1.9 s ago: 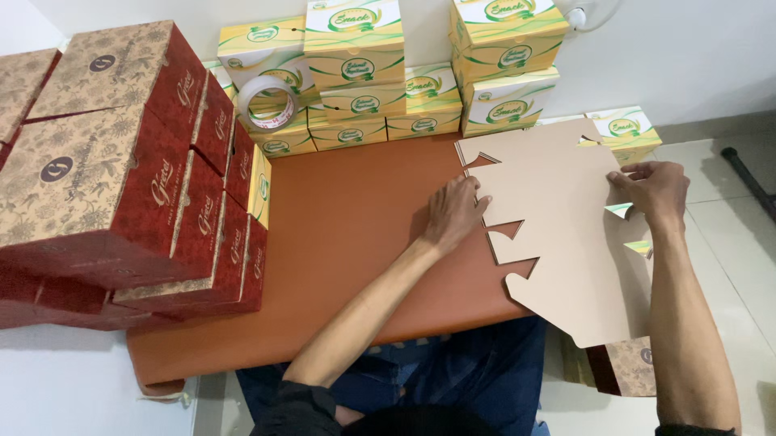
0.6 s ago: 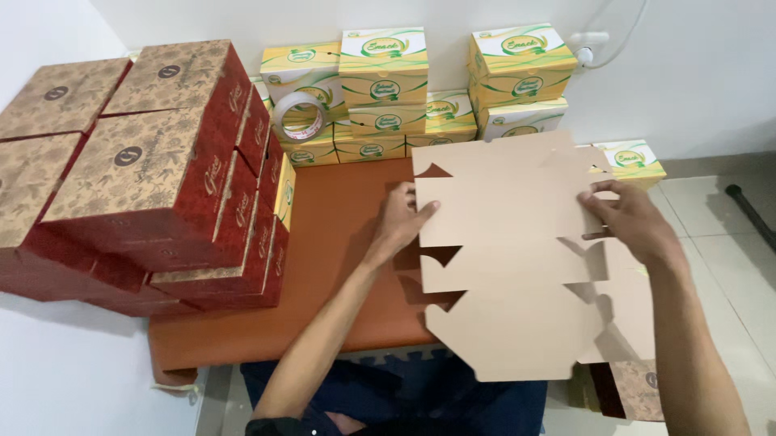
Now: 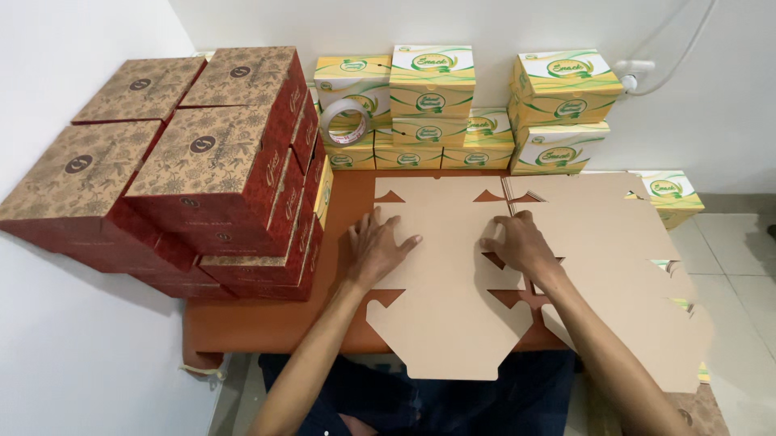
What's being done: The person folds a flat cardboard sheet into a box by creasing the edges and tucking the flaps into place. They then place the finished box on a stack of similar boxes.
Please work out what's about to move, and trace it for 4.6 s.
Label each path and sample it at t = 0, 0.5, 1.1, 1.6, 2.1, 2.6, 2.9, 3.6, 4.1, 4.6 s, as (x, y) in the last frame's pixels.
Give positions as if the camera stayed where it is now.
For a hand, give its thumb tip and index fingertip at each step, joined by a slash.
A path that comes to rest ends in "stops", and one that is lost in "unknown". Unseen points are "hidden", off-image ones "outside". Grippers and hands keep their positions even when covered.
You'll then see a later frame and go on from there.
left hand: (418, 237)/(400, 218) (415, 237)/(399, 210) (416, 236)/(399, 210) (416, 236)/(400, 210) (416, 236)/(400, 210) (416, 236)/(399, 210) (415, 236)/(399, 210) (449, 295)/(448, 266) (454, 328)/(451, 290) (451, 328)/(450, 291)
right hand: (487, 244)/(498, 223) (483, 238)/(493, 217) (530, 243)/(549, 200) (521, 247)/(535, 221) (517, 245)/(534, 219) (520, 245)/(537, 217) (528, 237)/(528, 211) (504, 327)/(513, 299) (481, 320)/(508, 294) (478, 306)/(512, 285)

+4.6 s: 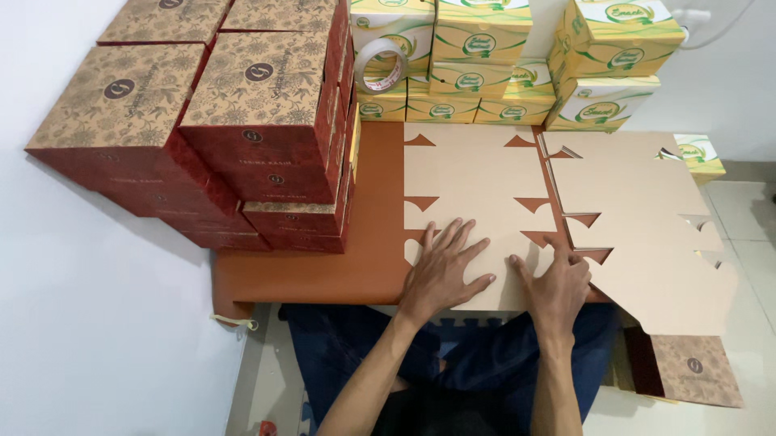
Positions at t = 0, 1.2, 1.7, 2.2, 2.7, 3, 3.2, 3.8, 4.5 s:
left hand: (492, 278)/(489, 243) (490, 280)/(487, 242) (490, 280)/(487, 241) (494, 279)/(494, 240) (497, 278)/(498, 259) (491, 279)/(493, 262) (450, 271)/(452, 264) (445, 283)/(410, 259) (433, 273)/(425, 254)
right hand: (514, 259)/(548, 239) (531, 266)/(583, 246) (530, 267)/(549, 254) (524, 277)/(532, 244) (522, 276)/(528, 241) (498, 281)/(509, 243) (491, 280)/(504, 246) (499, 286)/(506, 250) (487, 285)/(492, 250)

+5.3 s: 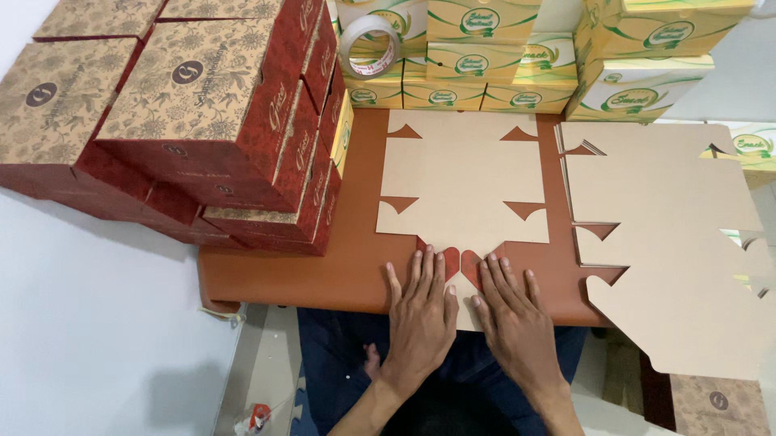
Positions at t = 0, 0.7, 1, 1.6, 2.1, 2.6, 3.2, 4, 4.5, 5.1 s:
left hand: (452, 294)/(442, 256) (443, 299)/(441, 253) (411, 288)/(398, 240) (438, 333)/(440, 311) (440, 309)/(441, 310) (439, 299)/(439, 287) (435, 299)/(449, 305) (415, 301)/(456, 309) (412, 305)/(454, 286) (449, 310)/(451, 306)
right hand: (476, 301)/(480, 262) (484, 298)/(495, 254) (525, 292)/(542, 248) (482, 340)/(485, 313) (486, 319)/(480, 302) (482, 303)/(488, 288) (495, 300)/(461, 302) (496, 308)/(469, 320) (502, 303)/(469, 285) (512, 288)/(513, 276)

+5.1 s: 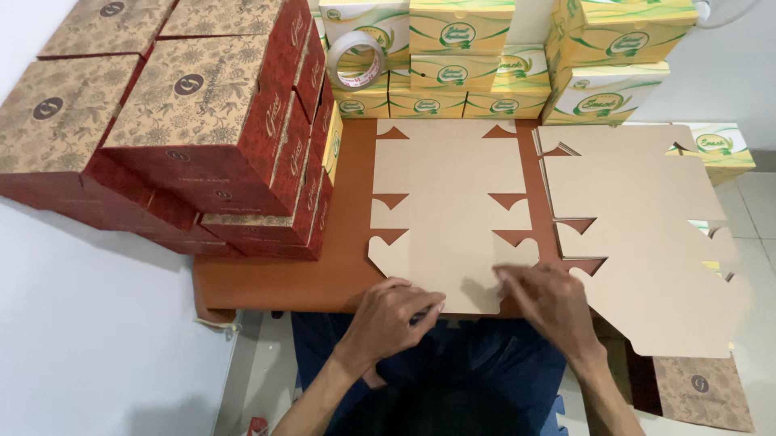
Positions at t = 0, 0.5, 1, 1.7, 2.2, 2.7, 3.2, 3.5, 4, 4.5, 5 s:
left hand: (441, 303)/(443, 300) (466, 276)/(470, 248) (464, 276)/(470, 248) (464, 277)/(469, 249) (462, 277)/(468, 250) (465, 279)/(466, 248) (460, 280)/(457, 257) (460, 276)/(459, 258) (381, 215)/(391, 196) (371, 219)/(384, 206) (389, 192)/(363, 181)
right hand: (500, 281)/(500, 269) (517, 208)/(523, 188) (522, 200)/(542, 180) (532, 192)/(550, 182) (533, 184)/(545, 173) (500, 202)/(522, 172) (437, 221)/(464, 192) (431, 215)/(458, 189) (480, 227)/(493, 179) (508, 228)/(526, 189) (510, 224)/(538, 182)

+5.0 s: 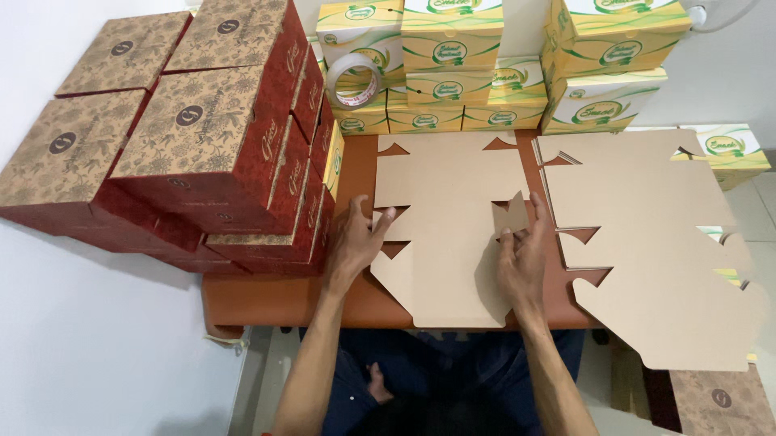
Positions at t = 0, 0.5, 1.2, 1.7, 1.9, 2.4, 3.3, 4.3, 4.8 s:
die-cut cardboard box blank with red and tan print: (450, 219) (451, 219) (453, 220) (453, 221) (450, 222) (451, 223) (452, 224) (453, 254) (453, 270)
left hand: (390, 207)/(365, 197) (406, 230)/(381, 179) (464, 247)/(437, 222) (429, 236)/(427, 193) (407, 234)/(404, 191) (402, 239)/(394, 213) (368, 260)/(409, 234) (387, 274)/(394, 267) (393, 297)/(398, 266)
right hand: (512, 236)/(538, 194) (476, 246)/(503, 195) (474, 242)/(483, 201) (477, 241)/(477, 206) (458, 242)/(468, 213) (452, 249)/(465, 221) (511, 232)/(492, 210) (538, 276)/(520, 260) (519, 287)/(522, 274)

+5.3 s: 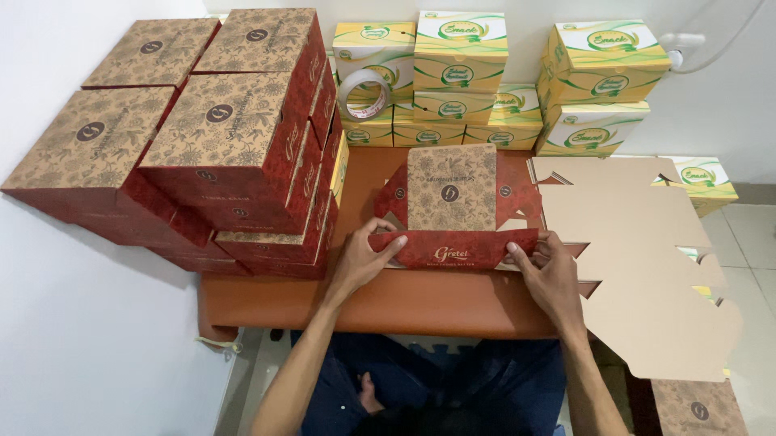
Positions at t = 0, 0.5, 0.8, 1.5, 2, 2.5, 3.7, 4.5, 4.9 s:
left hand: (401, 241)/(396, 229) (410, 240)/(390, 222) (405, 243)/(393, 221) (457, 281)/(457, 242) (465, 295)/(463, 254) (456, 293)/(453, 253) (424, 246)/(404, 179) (421, 238)/(398, 185) (418, 236)/(415, 213)
right hand: (509, 246)/(521, 237) (485, 249)/(533, 209) (478, 255)/(475, 235) (462, 259)/(468, 235) (459, 267)/(469, 237) (467, 263)/(470, 233) (486, 248)/(501, 169) (494, 231)/(508, 209) (501, 234)/(508, 227)

